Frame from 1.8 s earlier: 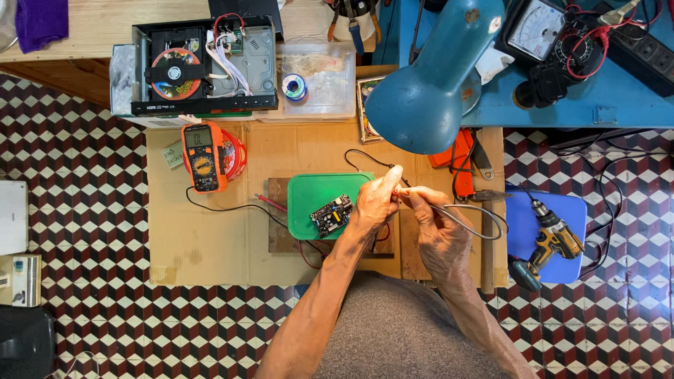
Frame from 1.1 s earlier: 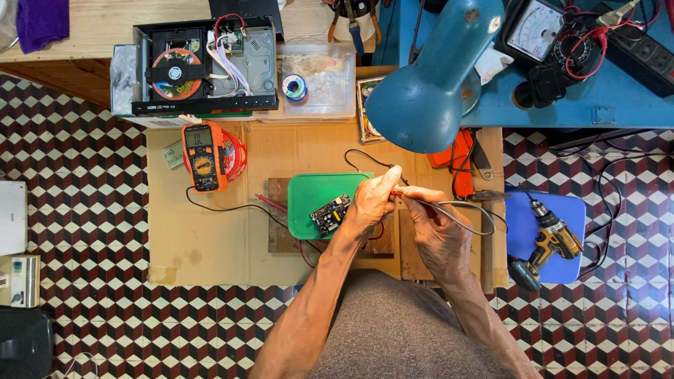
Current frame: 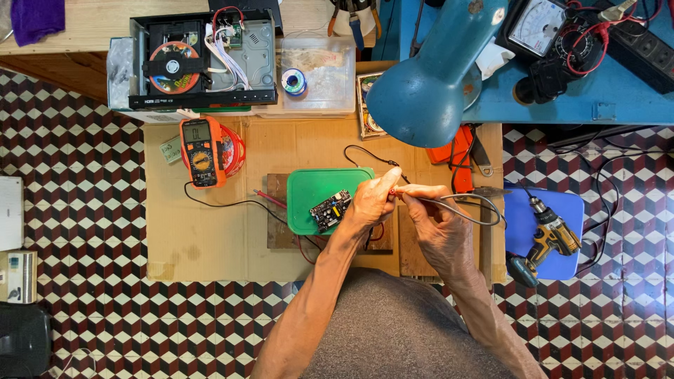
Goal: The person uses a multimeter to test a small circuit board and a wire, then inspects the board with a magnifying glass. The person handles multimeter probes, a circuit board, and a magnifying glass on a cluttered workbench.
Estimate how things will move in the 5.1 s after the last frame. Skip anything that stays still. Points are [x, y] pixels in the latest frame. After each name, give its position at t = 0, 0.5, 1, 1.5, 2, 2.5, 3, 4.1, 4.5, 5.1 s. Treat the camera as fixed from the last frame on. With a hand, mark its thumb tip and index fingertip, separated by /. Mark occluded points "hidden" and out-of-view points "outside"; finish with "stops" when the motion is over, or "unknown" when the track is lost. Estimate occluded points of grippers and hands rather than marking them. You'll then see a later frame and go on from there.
red test lead with probe: [272, 199] [272, 198] [272, 198] [272, 200] [274, 201] [277, 198] [260, 210] [264, 204] [247, 235] [264, 208]
looped metal tweezers: [461, 205] [461, 204] [463, 204] [466, 207] [465, 213] [465, 212] [476, 200] [295, 230] [268, 169] [274, 163]
left hand: [394, 173]/[393, 196] [392, 172]/[392, 197] [394, 173]/[391, 197] [390, 164]/[392, 191] [401, 174]/[398, 172] [390, 163]/[401, 186] [355, 180]/[368, 200] [205, 190]/[205, 181] [219, 179]/[219, 173] [221, 184]/[223, 177]
right hand: [408, 201]/[409, 193] [407, 200]/[408, 193] [408, 200]/[407, 191] [407, 199]/[411, 191] [411, 197]/[413, 189] [415, 194]/[419, 188] [428, 193]/[427, 190] [296, 262]/[304, 260] [263, 205]/[275, 195] [256, 194]/[257, 192]

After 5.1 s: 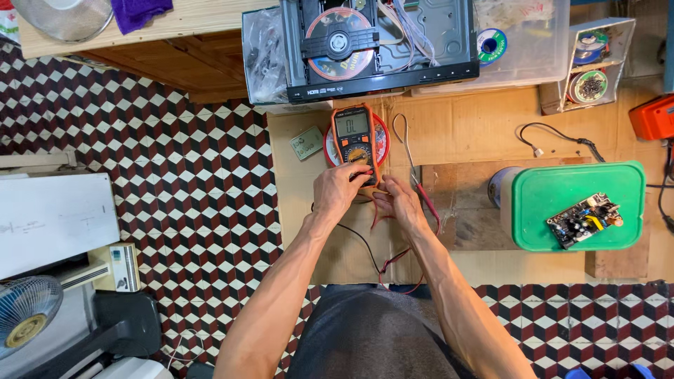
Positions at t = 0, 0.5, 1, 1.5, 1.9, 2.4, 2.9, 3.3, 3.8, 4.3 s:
red test lead with probe: [427, 202] [430, 198] [435, 196] [436, 194] [434, 196] [428, 198] [382, 255] stops
left hand: [368, 176]/[366, 168] [366, 171]/[365, 161] [367, 171]/[374, 161] [361, 170]/[364, 161] [366, 167]/[360, 163] [354, 172]/[359, 168] [368, 172]/[363, 168] [358, 174]/[367, 166] [368, 172]/[365, 166] [361, 176]/[367, 166]
right hand: [392, 182]/[384, 178] [379, 172]/[375, 170] stops

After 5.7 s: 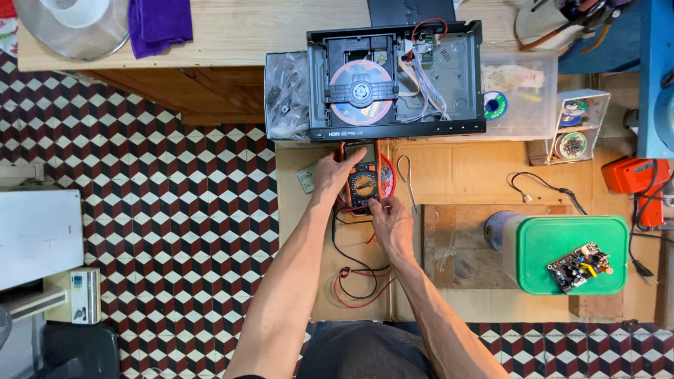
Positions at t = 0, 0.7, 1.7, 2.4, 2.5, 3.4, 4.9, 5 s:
orange digital multimeter: [362, 176] [394, 253] outside outside outside outside [649, 289] [648, 291]
red test lead with probe: [348, 295] [348, 295] [536, 312] [505, 242] [498, 238] [473, 237] [482, 250] [478, 250]
left hand: [362, 153]/[349, 159] [377, 287]/[354, 240] outside outside outside [669, 239]/[671, 224] [665, 267]/[638, 251] [665, 269]/[639, 254]
right hand: [372, 201]/[379, 209] [447, 235]/[446, 219] outside outside outside outside outside outside

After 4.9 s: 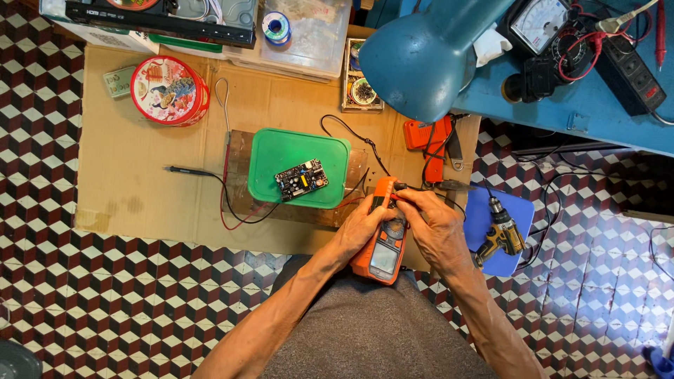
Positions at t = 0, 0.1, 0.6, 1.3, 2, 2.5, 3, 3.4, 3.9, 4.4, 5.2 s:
orange digital multimeter: [383, 234] [382, 235] [377, 233] [374, 235] [370, 238] [369, 240] [368, 241] [366, 237] [361, 236] [365, 236] [368, 238]
left hand: [390, 211]/[389, 203] [389, 212]/[389, 206] [389, 219]/[387, 197] [386, 231]/[379, 188] [384, 237]/[384, 195] [382, 236]/[385, 199] [384, 236]/[388, 199] [381, 232]/[383, 198] [377, 229]/[381, 196] [377, 230]/[377, 201] [379, 235]/[386, 197]
right hand: [403, 205]/[401, 193] [402, 204]/[400, 193] [400, 203]/[402, 199] [397, 206]/[395, 219] [395, 220]/[406, 221] [394, 223]/[398, 217] [393, 216]/[389, 230] [388, 218]/[390, 214] [388, 218]/[393, 215] [389, 221]/[395, 210] [400, 211]/[403, 203]

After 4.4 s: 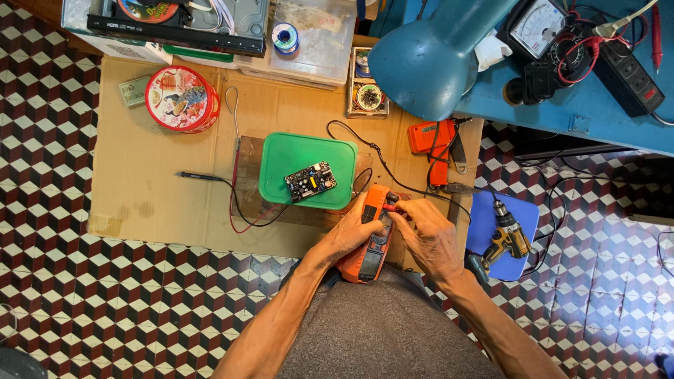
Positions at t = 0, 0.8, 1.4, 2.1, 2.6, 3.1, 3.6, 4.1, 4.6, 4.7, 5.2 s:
orange digital multimeter: [370, 236] [374, 238] [375, 243] [307, 374] [109, 340] [8, 204] [121, 127] [161, 93] stops
red test lead with probe: [235, 169] [234, 167] [234, 166] [242, 166] [242, 166] [242, 166] [242, 166] [242, 166] [249, 163] [250, 165] [236, 166]
black test lead with probe: [200, 177] [200, 177] [200, 177] [200, 177] [200, 177] [200, 177] [196, 177] [211, 178] [220, 177] [224, 174] [267, 225]
left hand: [382, 227]/[381, 200] [385, 232]/[390, 195] [386, 234]/[392, 200] [311, 258]/[337, 299] [158, 307]/[191, 262] [66, 194]/[109, 194] [143, 129]/[165, 131] [164, 109]/[175, 114] [213, 206]/[208, 206] [209, 199]/[209, 202] [187, 188]/[170, 175]
right hand: [394, 218]/[399, 207] [405, 207]/[407, 199] [407, 207]/[406, 203] [355, 239]/[337, 256] [263, 245]/[236, 238] [140, 206]/[133, 203] [209, 206]/[221, 205] [228, 196]/[236, 198] [221, 187]/[230, 178] [216, 191]/[229, 185] [248, 235]/[255, 237]

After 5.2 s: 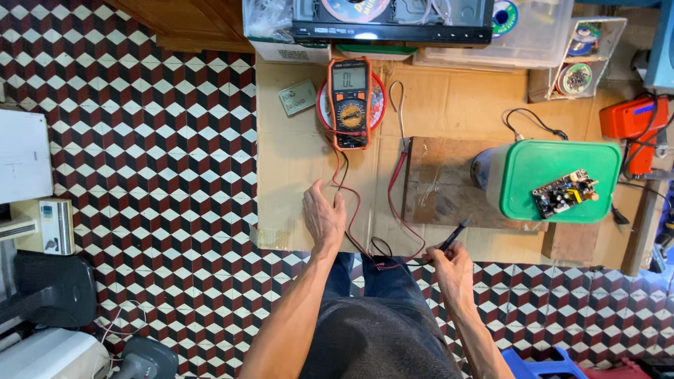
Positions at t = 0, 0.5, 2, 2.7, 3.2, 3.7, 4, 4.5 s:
red test lead with probe: [398, 171] [411, 161] [372, 217] [374, 213] [373, 228] [374, 263] [405, 276] [421, 233]
black test lead with probe: [452, 238] [437, 256] [415, 223] [415, 221] [411, 236] [410, 272] [435, 290] [617, 286]
left hand: [342, 196]/[323, 183] [410, 178]/[398, 167] [370, 226]/[364, 214] [369, 226]/[364, 214] [376, 237]/[381, 217] [375, 270]/[382, 252] [400, 281]/[406, 260] [427, 245]/[422, 216]
right hand: [433, 250]/[434, 249] [438, 265]/[418, 265] [419, 206]/[405, 184] [416, 201]/[400, 186] [411, 219]/[393, 199] [413, 257]/[397, 235] [443, 274]/[426, 248] [633, 281]/[617, 254]

